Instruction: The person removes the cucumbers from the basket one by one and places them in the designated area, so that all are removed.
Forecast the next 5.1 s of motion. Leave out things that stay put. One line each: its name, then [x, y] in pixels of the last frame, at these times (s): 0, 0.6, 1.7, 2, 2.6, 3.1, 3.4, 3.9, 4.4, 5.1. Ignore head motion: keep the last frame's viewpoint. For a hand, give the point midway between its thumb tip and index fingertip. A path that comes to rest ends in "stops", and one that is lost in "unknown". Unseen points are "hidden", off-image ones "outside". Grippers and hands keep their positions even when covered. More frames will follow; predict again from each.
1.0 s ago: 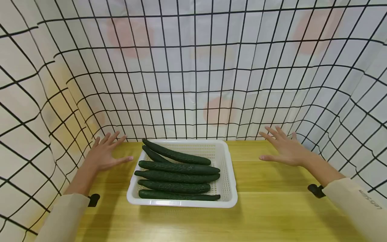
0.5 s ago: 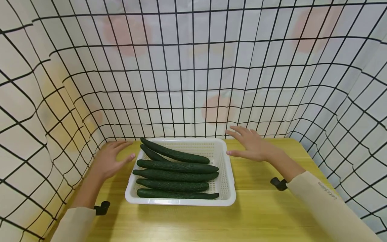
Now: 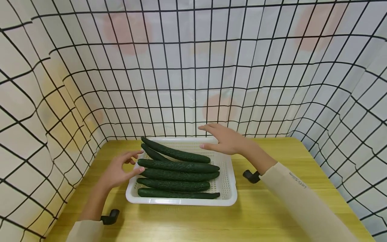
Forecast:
dark green cucumber: [174, 153] [174, 153] [175, 155] [174, 155] [177, 151] [178, 140] [187, 138] [212, 143] [239, 142] [267, 152]
left hand: [146, 160] [147, 165] [145, 164] stops
right hand: [202, 137] [186, 143] [182, 157] [180, 157] [183, 150] [187, 140] [197, 138] [220, 143] [246, 143] [272, 152]

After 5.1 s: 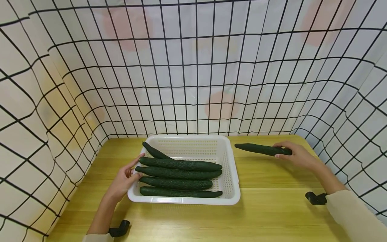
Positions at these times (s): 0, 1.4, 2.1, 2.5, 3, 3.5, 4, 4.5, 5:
right hand: [276, 150] [270, 153] [262, 141] [235, 131] [207, 132] [193, 140] [185, 151] [185, 163] [187, 166]

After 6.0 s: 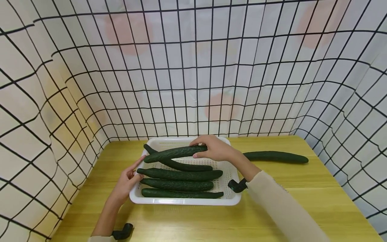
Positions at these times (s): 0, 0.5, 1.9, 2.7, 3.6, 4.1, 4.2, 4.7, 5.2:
dark green cucumber: [185, 151] [202, 146] [266, 144] [280, 160] [275, 164] stops
right hand: [194, 151] [211, 146] [272, 145] [286, 161] [277, 164] [274, 156] [272, 154] [247, 141] [220, 132]

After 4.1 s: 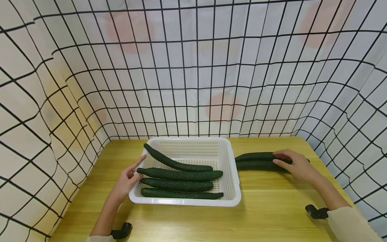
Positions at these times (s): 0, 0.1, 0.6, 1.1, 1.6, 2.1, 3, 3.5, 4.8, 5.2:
curved dark green cucumber: [176, 165] [176, 165] [176, 165] [176, 165] [176, 165] [176, 165] [176, 165] [175, 166] [182, 145] [196, 142]
right hand: [276, 157] [274, 155] [248, 142] [221, 132] [201, 132] [187, 141] [182, 162] [185, 167] [194, 146] [210, 143]

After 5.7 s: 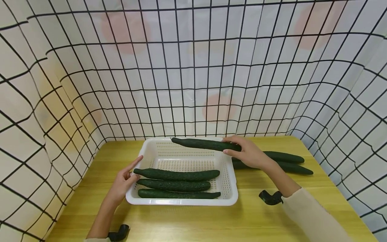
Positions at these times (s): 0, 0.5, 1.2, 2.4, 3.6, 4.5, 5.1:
curved dark green cucumber: [213, 145] [240, 149] [276, 159] [271, 172] stops
right hand: [225, 146] [252, 150] [285, 161] [278, 173] [244, 146] [199, 158] [190, 169]

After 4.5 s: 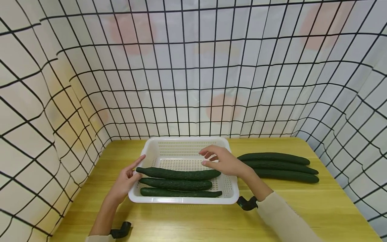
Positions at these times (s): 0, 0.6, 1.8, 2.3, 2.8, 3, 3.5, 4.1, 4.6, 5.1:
dark green cucumber: [179, 175] [179, 175] [176, 172] [177, 166] [187, 156] [195, 155] [215, 155] [239, 159] [261, 163] [281, 173]
right hand: [204, 158] [194, 169] [195, 173] [193, 166] [204, 157] [212, 156] [230, 157] [254, 161] [276, 166] [294, 173]

